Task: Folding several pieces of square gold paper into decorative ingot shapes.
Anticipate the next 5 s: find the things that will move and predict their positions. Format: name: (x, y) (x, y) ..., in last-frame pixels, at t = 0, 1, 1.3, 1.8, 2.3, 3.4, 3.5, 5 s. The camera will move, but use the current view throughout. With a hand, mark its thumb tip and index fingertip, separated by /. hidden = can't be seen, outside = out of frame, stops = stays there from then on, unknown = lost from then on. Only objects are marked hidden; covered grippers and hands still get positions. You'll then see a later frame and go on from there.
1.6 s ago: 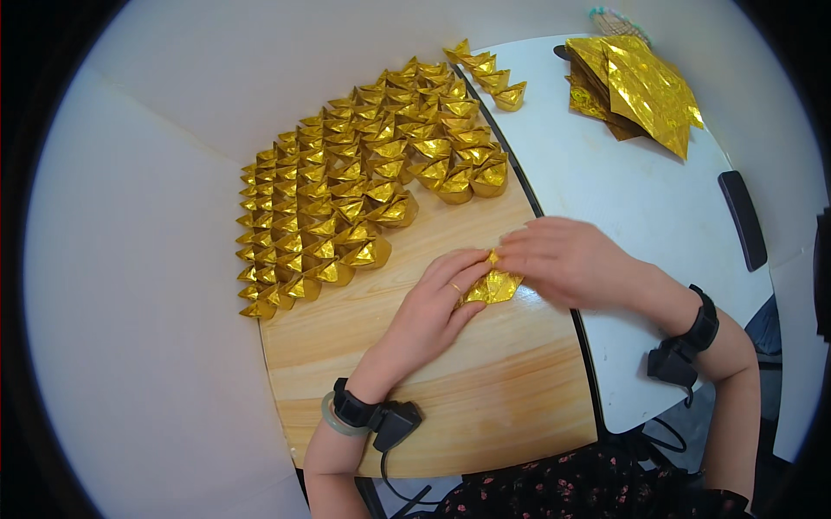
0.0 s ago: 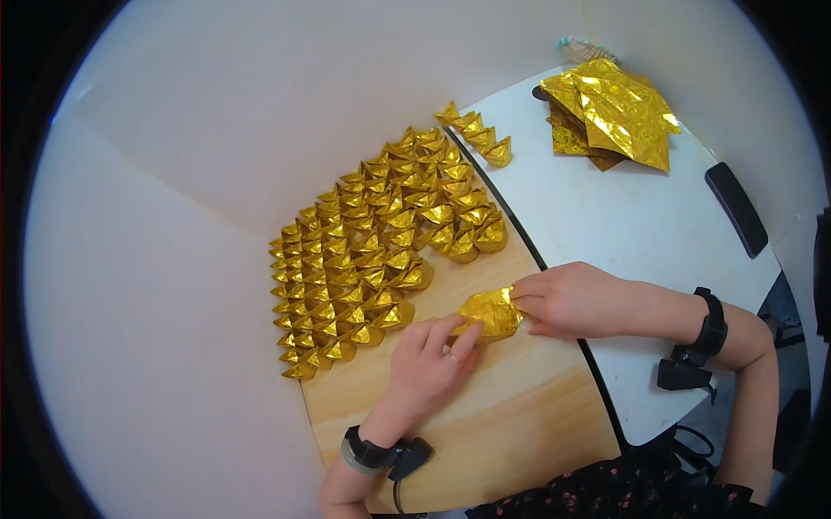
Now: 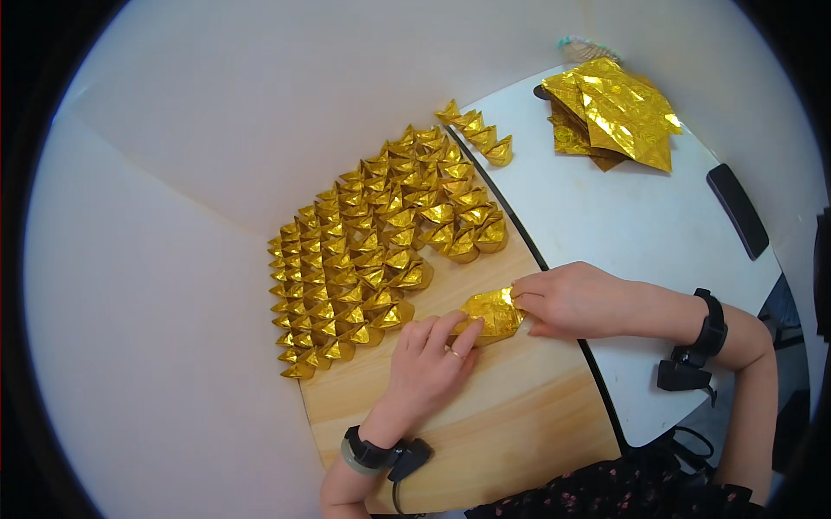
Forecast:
gold foil paper folded into an ingot: (491, 314) (501, 337) (502, 335) (509, 328) (504, 331) (503, 322) (504, 322) (512, 329)
left hand: (471, 345)/(477, 323) (490, 356)/(483, 330) (484, 357)/(496, 339) (498, 348)/(509, 325) (488, 344)/(497, 316) (481, 340)/(487, 323) (485, 343)/(490, 327) (488, 339)/(496, 318)
right hand: (536, 342)/(535, 310) (529, 332)/(523, 311) (524, 326)/(517, 307) (528, 313)/(519, 294) (527, 325)/(506, 305) (531, 329)/(518, 310) (531, 330)/(518, 310) (547, 331)/(517, 329)

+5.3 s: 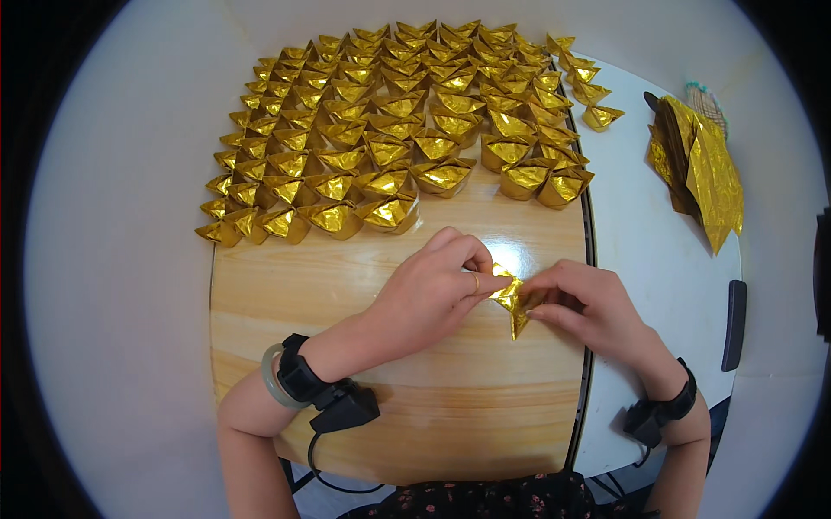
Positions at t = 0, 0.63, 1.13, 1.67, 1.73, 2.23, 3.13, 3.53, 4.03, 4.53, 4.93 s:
gold foil paper folded into an ingot: (513, 298) (503, 294) (501, 293) (501, 303) (505, 308) (509, 323) (515, 321) (517, 311) (521, 308) (534, 329) (539, 360)
left hand: (484, 298)/(510, 280) (489, 311)/(507, 287) (482, 302)/(490, 277) (492, 317)/(497, 286) (493, 319)/(497, 292) (496, 315)/(495, 303) (497, 321)/(500, 308) (495, 295)/(497, 272) (486, 282)/(500, 257) (499, 317)/(517, 275) (504, 364)/(532, 329)
right hand: (538, 316)/(529, 291) (526, 311)/(527, 283) (528, 315)/(527, 294) (520, 307)/(537, 277) (519, 315)/(534, 285) (519, 326)/(512, 290) (530, 313)/(535, 274) (543, 289)/(510, 282) (551, 280)/(531, 286) (538, 288)/(517, 301) (527, 323)/(508, 317)

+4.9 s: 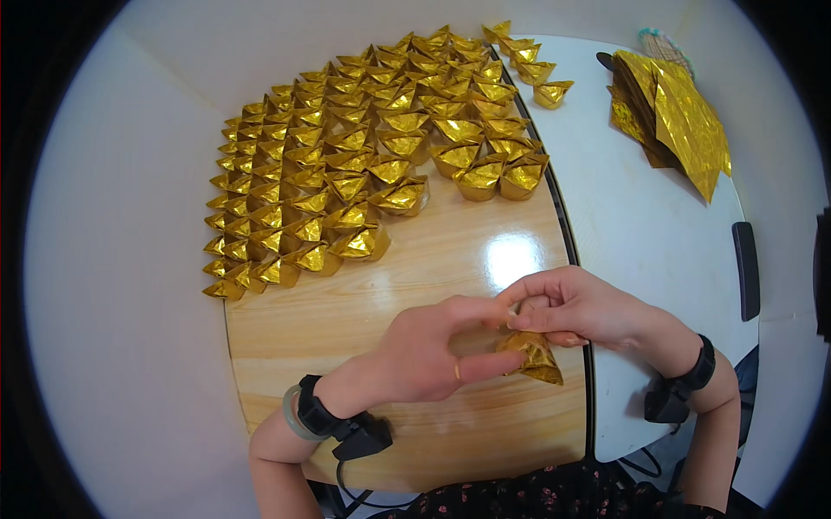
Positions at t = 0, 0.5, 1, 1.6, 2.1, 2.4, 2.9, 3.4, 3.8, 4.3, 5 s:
gold foil paper folded into an ingot: (531, 354) (500, 319) (495, 321) (501, 317) (498, 312) (495, 307) (493, 296) (418, 234) (408, 228) stops
gold foil paper sheet with tan back: (688, 126) (688, 126) (688, 126) (688, 126) (688, 126) (688, 126) (688, 126) (688, 126) (688, 126) (691, 111) (583, 350)
left hand: (498, 364)/(517, 326) (479, 347)/(486, 333) (473, 342)/(484, 336) (468, 325)/(487, 319) (470, 316)/(482, 311) (459, 311)/(479, 305) (466, 308)/(475, 302) (485, 335)/(490, 336) (483, 334)/(490, 334) (475, 334)/(473, 337) (473, 349)/(494, 352)
right hand: (512, 320)/(496, 317) (541, 335)/(519, 316) (537, 330)/(525, 315) (538, 334)/(525, 317) (538, 325)/(523, 307) (537, 324)/(526, 307) (542, 315)/(532, 306) (481, 238)/(467, 226) (494, 214)/(471, 188) (657, 159)/(681, 122) (647, 328)/(627, 311)

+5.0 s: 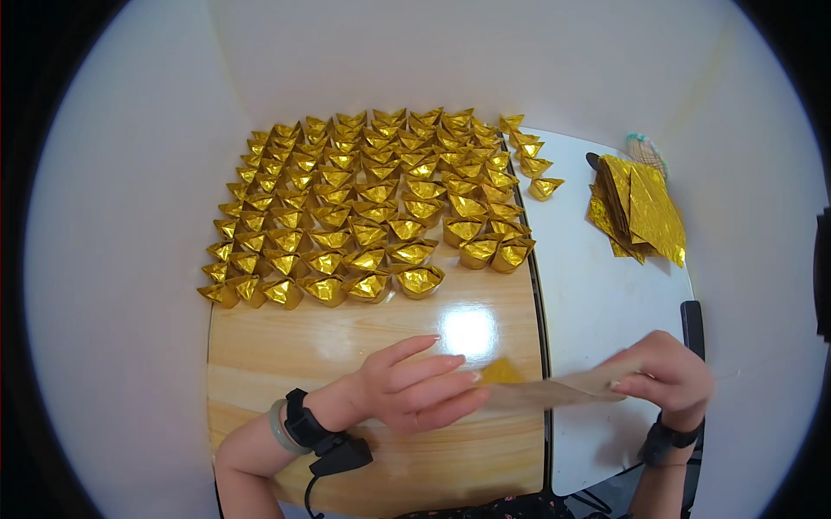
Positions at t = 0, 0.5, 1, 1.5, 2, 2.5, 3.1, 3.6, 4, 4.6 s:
gold foil paper sheet with tan back: (552, 388) (502, 362) (485, 375) (481, 363) (479, 355) (485, 362) (484, 337) (472, 326) (476, 329) (492, 335)
left hand: (459, 386)/(479, 388) (470, 402)/(494, 362) (467, 409)/(481, 326) (473, 416)/(482, 324) (455, 433)/(502, 358) (416, 437)/(491, 369) (443, 362)/(476, 307) (459, 418)/(486, 355) (455, 417)/(486, 354) (454, 383)/(473, 310)
right hand: (602, 374)/(587, 363) (529, 317)/(525, 300) (505, 427)/(495, 331) (476, 428)/(481, 353) (490, 410)/(485, 356) (542, 383)/(513, 350) (514, 344)/(511, 282) (493, 393)/(491, 317) (515, 360)/(510, 308) (516, 365)/(514, 314)

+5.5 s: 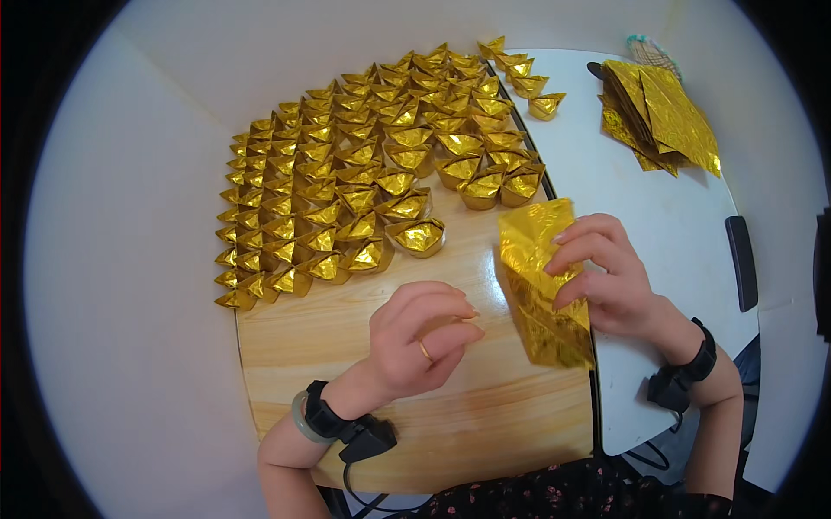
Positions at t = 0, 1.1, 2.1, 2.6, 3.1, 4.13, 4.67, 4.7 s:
gold foil paper sheet with tan back: (544, 282) (472, 307) (507, 309) (519, 317) (505, 307) (505, 294) stops
left hand: (456, 334)/(480, 329) (491, 359)/(499, 342) (495, 351)/(486, 336) (472, 336)/(486, 329) (469, 325)/(480, 314) (472, 328)/(474, 315) (476, 329)/(489, 302) (475, 329)/(488, 301)
right hand: (569, 294)/(567, 296) (536, 359)/(522, 323) (546, 355)/(534, 339) (580, 291)/(541, 286) (553, 309)/(541, 291) (556, 280)/(553, 272) (545, 295)/(537, 287) (547, 292)/(540, 283)

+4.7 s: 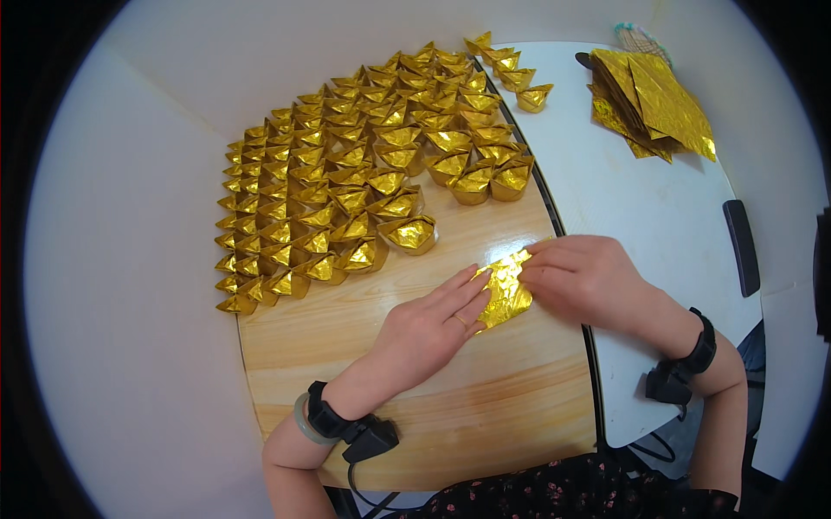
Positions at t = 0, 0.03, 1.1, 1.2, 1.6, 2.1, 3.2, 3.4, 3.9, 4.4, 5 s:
gold foil paper sheet with tan back: (501, 289) (501, 289) (498, 291) (498, 291) (490, 288) (499, 298) (501, 299) (495, 303) (495, 301) (520, 300) (498, 308)
right hand: (542, 288)/(533, 279) (544, 284)/(536, 276) (528, 319)/(518, 292) (528, 315)/(519, 293) (522, 300)/(511, 275) (521, 290)/(515, 270) (516, 291)/(509, 278) (516, 291)/(509, 278) (513, 298)/(510, 278) (549, 307)/(534, 266) (526, 313)/(506, 283)

